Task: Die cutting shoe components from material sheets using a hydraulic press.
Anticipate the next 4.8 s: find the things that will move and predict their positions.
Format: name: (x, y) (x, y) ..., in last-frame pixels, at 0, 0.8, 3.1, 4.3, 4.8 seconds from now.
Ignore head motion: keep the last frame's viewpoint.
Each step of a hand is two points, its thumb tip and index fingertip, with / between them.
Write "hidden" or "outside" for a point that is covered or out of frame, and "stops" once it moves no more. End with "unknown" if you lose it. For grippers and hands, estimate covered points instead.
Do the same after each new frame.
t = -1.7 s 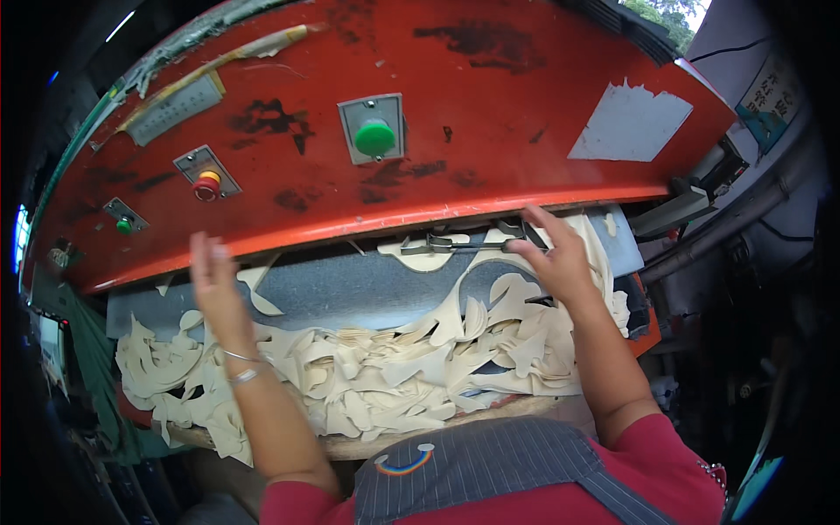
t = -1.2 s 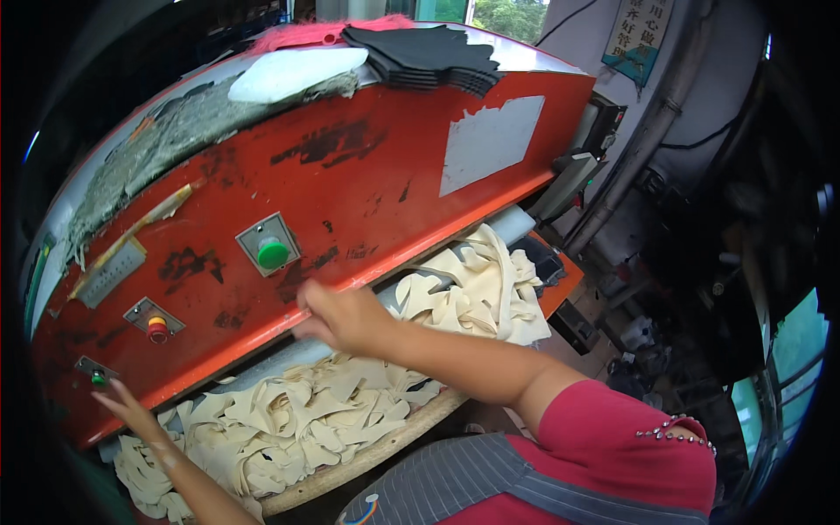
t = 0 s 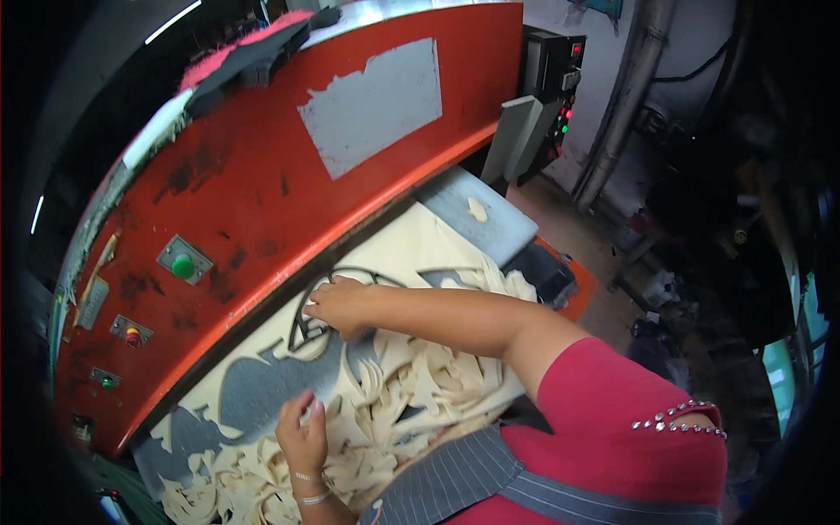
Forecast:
curved metal cutting die: (336, 308) (472, 362) (393, 301) (401, 232) (403, 234)
left hand: (320, 408)/(308, 394) (394, 368)/(400, 363) (188, 508)/(185, 505) (373, 276)/(358, 251) (364, 282)/(353, 258)
right hand: (348, 339)/(312, 313) (479, 364)/(478, 351) (400, 318)/(410, 287) (444, 271)/(433, 238) (444, 272)/(436, 237)

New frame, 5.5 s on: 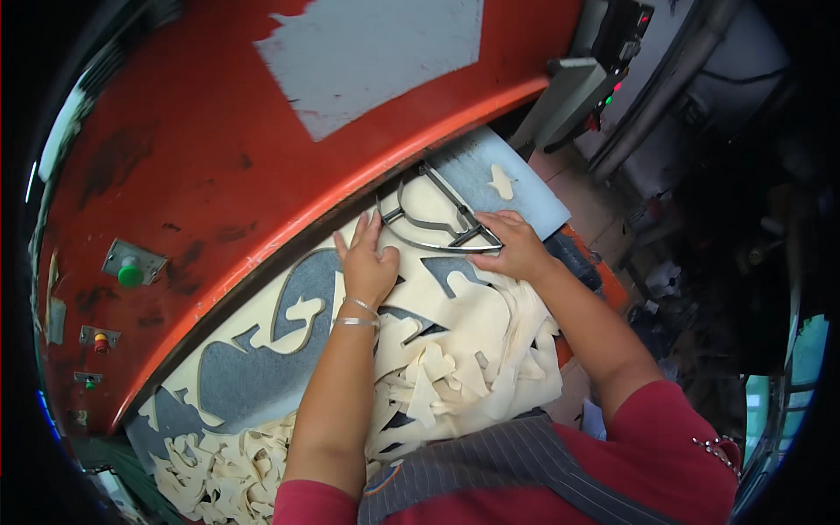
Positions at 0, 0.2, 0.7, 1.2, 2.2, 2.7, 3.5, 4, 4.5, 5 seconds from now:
curved metal cutting die: (433, 214) (439, 220) hidden hidden (443, 243) (440, 240) (442, 241) (449, 243) (519, 236) (480, 240)
left hand: (388, 250)/(376, 216) (372, 299)/(365, 266) (119, 428)/(108, 433) (352, 510)/(345, 498) (418, 428)/(410, 413) (454, 361)/(438, 334) (453, 311)/(451, 301) (461, 299)/(456, 294) (446, 302)/(427, 281) (446, 278)/(437, 270)
right hand: (475, 259)/(478, 217) (489, 251)/(500, 205) (163, 360)/(164, 330) (402, 497)/(398, 470) (443, 300)/(444, 272) (419, 296)/(440, 265) (474, 319)/(475, 306) (486, 313)/(492, 298) (543, 293)/(536, 279) (525, 307)/(528, 293)

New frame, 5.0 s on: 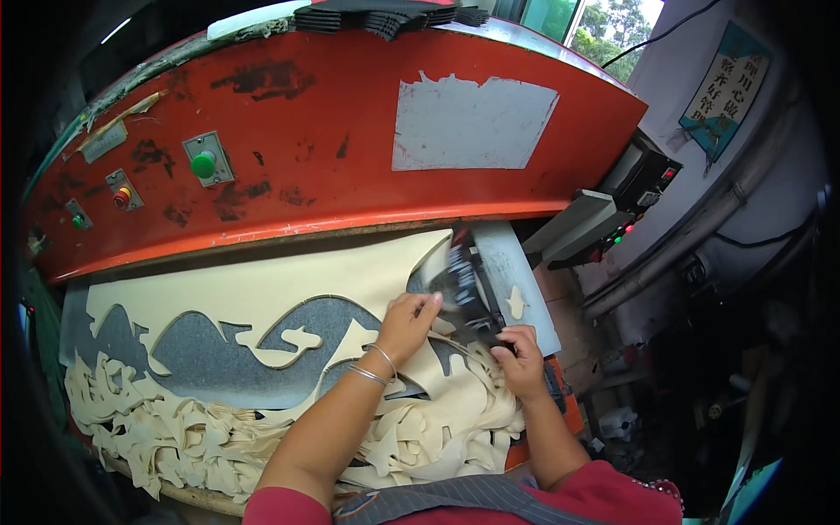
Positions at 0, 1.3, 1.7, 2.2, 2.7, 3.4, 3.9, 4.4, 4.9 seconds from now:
curved metal cutting die: (470, 291) (495, 411) (207, 508) (209, 408) (222, 412) (241, 418) stops
stack of curved cream cut pieces: hidden hidden (127, 388) (127, 388) (127, 388) (127, 388) (99, 388) (107, 380) (104, 378)
left hand: (440, 302)/(431, 303) (471, 522)/(485, 459) outside unknown
right hand: (497, 345)/(501, 333) (459, 492)/(506, 393) outside/(189, 486) (208, 450)/(193, 391) (131, 421)/(119, 383) (75, 376)/(81, 346) (89, 398)/(96, 381) (84, 385)/(97, 390) (76, 391)/(85, 387)

